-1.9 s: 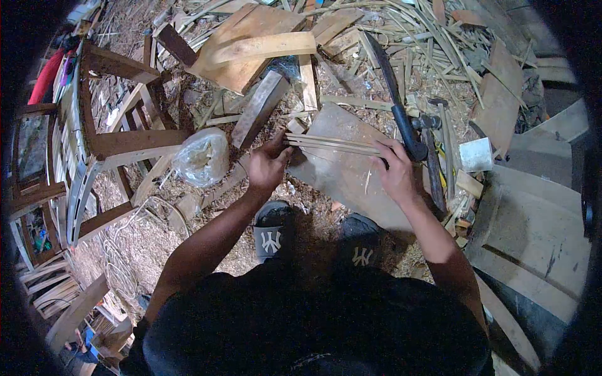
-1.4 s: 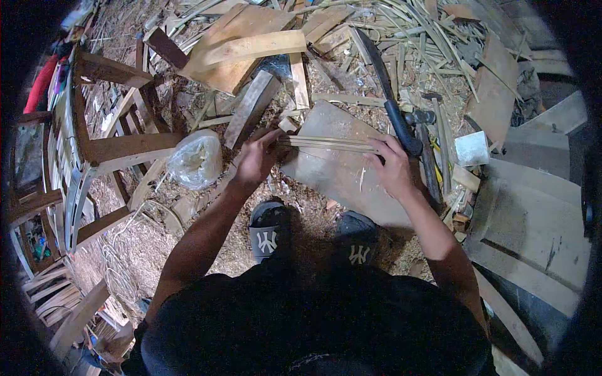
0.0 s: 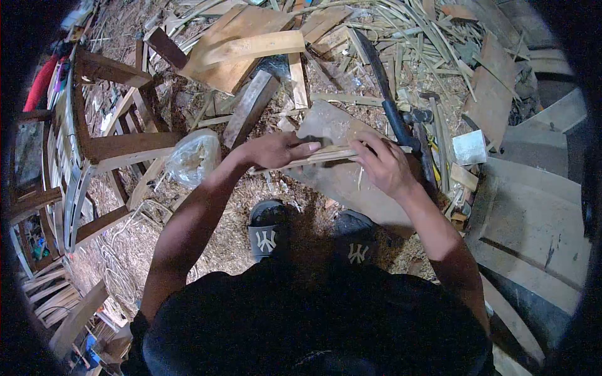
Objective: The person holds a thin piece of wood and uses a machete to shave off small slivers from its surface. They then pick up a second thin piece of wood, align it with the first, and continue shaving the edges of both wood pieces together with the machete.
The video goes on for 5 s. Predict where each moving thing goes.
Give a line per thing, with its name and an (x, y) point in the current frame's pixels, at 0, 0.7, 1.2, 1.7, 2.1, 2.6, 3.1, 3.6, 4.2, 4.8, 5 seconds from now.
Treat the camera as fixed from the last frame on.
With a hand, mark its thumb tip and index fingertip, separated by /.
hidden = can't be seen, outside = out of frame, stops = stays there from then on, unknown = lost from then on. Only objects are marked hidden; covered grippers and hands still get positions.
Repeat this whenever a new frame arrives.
black-handled machete: (386, 92) (386, 92) (386, 92) (388, 94) (394, 105) (354, 140) (349, 143) (350, 141) (350, 143) (357, 138) (376, 136)
long thin wood stick: (333, 150) (331, 146) (330, 127) (333, 126) (333, 128) (333, 129) (331, 128) (333, 127) (332, 128) (332, 128) (324, 131)
short pale wood strip: (312, 157) (312, 154) (307, 136) (309, 135) (308, 137) stops
short pale wood strip: (310, 161) (312, 158) (309, 140) (312, 139) (310, 141) (313, 144) stops
left hand: (319, 145)/(299, 160) (319, 151)/(301, 166) (305, 136)/(291, 140) (303, 139)/(295, 131) (300, 147)/(297, 131) (300, 149)/(296, 133) (303, 150)/(297, 141) (302, 150)/(298, 135) (297, 153)/(295, 134) (302, 151)/(297, 135) (304, 147)/(298, 133)
right hand: (358, 157)/(354, 140) (360, 154)/(356, 129) (421, 145)/(433, 134) (392, 126)/(402, 112) (389, 125)/(395, 129) (361, 179)/(363, 181) (361, 182)/(364, 185) (361, 178)/(364, 182) (360, 181)/(362, 183) (364, 177)/(364, 187) (380, 178)/(375, 188)

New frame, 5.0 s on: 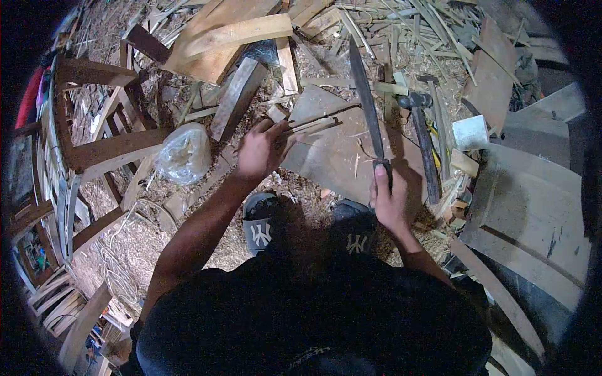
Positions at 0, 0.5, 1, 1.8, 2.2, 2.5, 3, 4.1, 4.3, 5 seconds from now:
black-handled machete: (373, 122) (361, 162) (352, 181) (366, 130) (402, 127) (352, 118) (354, 119) (361, 124) (375, 111) (357, 126)
long thin wood stick: (316, 118) (304, 92) (303, 81) (325, 95) (329, 113) (329, 114) (337, 109) stops
short pale wood strip: (303, 128) (295, 124) (294, 119) (292, 87) stops
short pale wood strip: (306, 133) (300, 133) (302, 132) (299, 90) stops
left hand: (295, 136)/(289, 121) (275, 108)/(271, 106) (269, 103)/(263, 99) (282, 115)/(279, 107) (295, 129)/(294, 119) (292, 131)/(297, 119) (300, 126)/(305, 114) stops
right hand: (377, 166)/(373, 177) (379, 206)/(381, 200) (380, 216)/(387, 210) (379, 171)/(380, 175) (396, 172)/(391, 173) (368, 163)/(372, 151) (370, 163)/(368, 141) (375, 163)/(375, 142) (382, 169)/(384, 141) (371, 169)/(369, 143)

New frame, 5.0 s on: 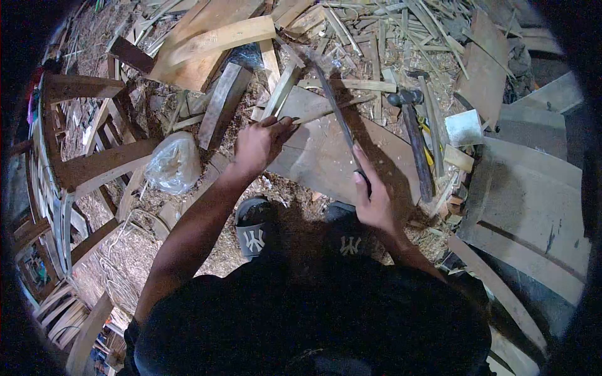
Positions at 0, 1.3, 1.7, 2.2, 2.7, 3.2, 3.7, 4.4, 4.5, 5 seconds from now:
black-handled machete: (344, 128) (350, 128) (363, 114) (385, 108) (383, 110) (385, 111) (399, 107) (348, 134) stops
left hand: (291, 128)/(291, 120) (290, 124)/(297, 114) (286, 131)/(304, 113) (286, 129)/(303, 111) (287, 131)/(303, 112) stops
right hand: (360, 171)/(358, 145) (366, 176)/(364, 154) (372, 175)/(373, 147) (391, 169)/(392, 139) (387, 174)/(389, 145) (395, 176)/(395, 145) (406, 168)/(405, 137) (370, 177)/(366, 151) (368, 176)/(365, 151) (367, 173)/(369, 147)

